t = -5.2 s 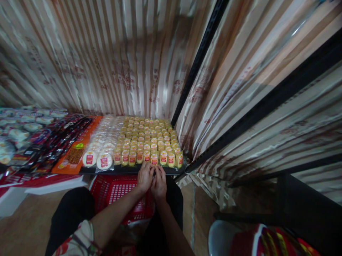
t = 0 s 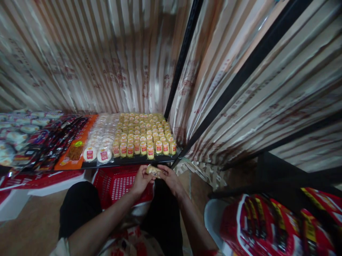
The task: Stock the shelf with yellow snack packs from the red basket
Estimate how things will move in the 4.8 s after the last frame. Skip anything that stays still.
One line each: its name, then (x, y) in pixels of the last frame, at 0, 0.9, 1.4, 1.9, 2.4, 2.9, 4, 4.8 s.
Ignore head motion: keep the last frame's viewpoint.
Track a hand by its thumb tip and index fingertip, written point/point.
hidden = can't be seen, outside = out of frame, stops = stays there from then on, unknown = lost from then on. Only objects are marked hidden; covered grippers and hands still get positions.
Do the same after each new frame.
yellow snack pack with red label: (153, 171) (161, 164) (163, 161) (162, 153) (159, 151) stops
left hand: (155, 173)/(150, 169) (157, 171)/(163, 168) (158, 172)/(164, 166) (161, 168)/(166, 161) (159, 166)/(163, 158) (158, 166)/(163, 159) (157, 165)/(161, 158) (156, 164)/(161, 156)
right hand: (157, 173)/(158, 167) (168, 162)/(165, 159) (165, 160)/(166, 155) (163, 155)/(164, 150) (163, 153)/(163, 149) (169, 152)/(175, 145) (169, 144)/(174, 141) (164, 143)/(173, 138)

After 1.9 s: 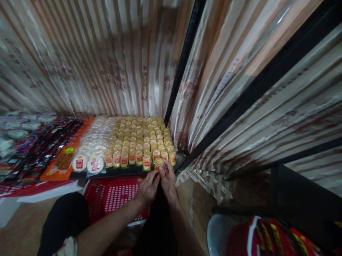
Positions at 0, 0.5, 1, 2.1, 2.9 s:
left hand: (157, 183)/(163, 174) (156, 179)/(160, 170) (155, 179)/(160, 171) (153, 178)/(158, 169) (152, 176)/(158, 168)
right hand: (160, 167)/(162, 161) (160, 165)/(160, 160) (167, 164)/(174, 155) (167, 154)/(173, 150) (162, 153)/(172, 147)

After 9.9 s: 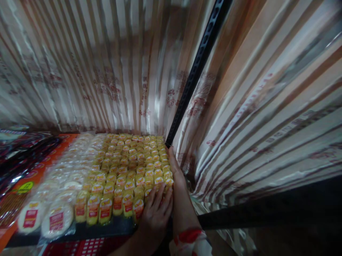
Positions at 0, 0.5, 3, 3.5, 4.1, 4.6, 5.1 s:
left hand: (173, 214)/(175, 197) (172, 213)/(174, 196) (167, 212)/(174, 196) (165, 225)/(176, 209) outside/(142, 235) (128, 245)/(144, 224) (127, 245)/(143, 229)

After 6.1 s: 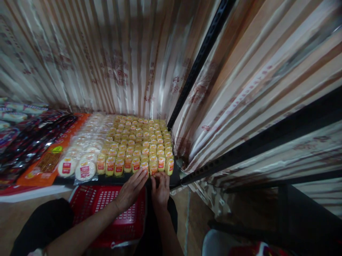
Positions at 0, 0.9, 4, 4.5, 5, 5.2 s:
left hand: (135, 185)/(148, 176) (136, 201)/(151, 192) unknown
right hand: (154, 176)/(154, 175) (168, 170)/(176, 163) unknown

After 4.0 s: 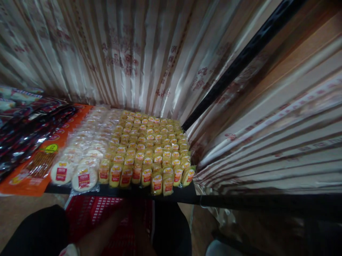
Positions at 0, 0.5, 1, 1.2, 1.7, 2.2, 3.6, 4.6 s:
yellow snack pack with red label: hidden hidden (131, 208) (132, 211) (142, 218) (158, 227) (181, 187) (183, 197)

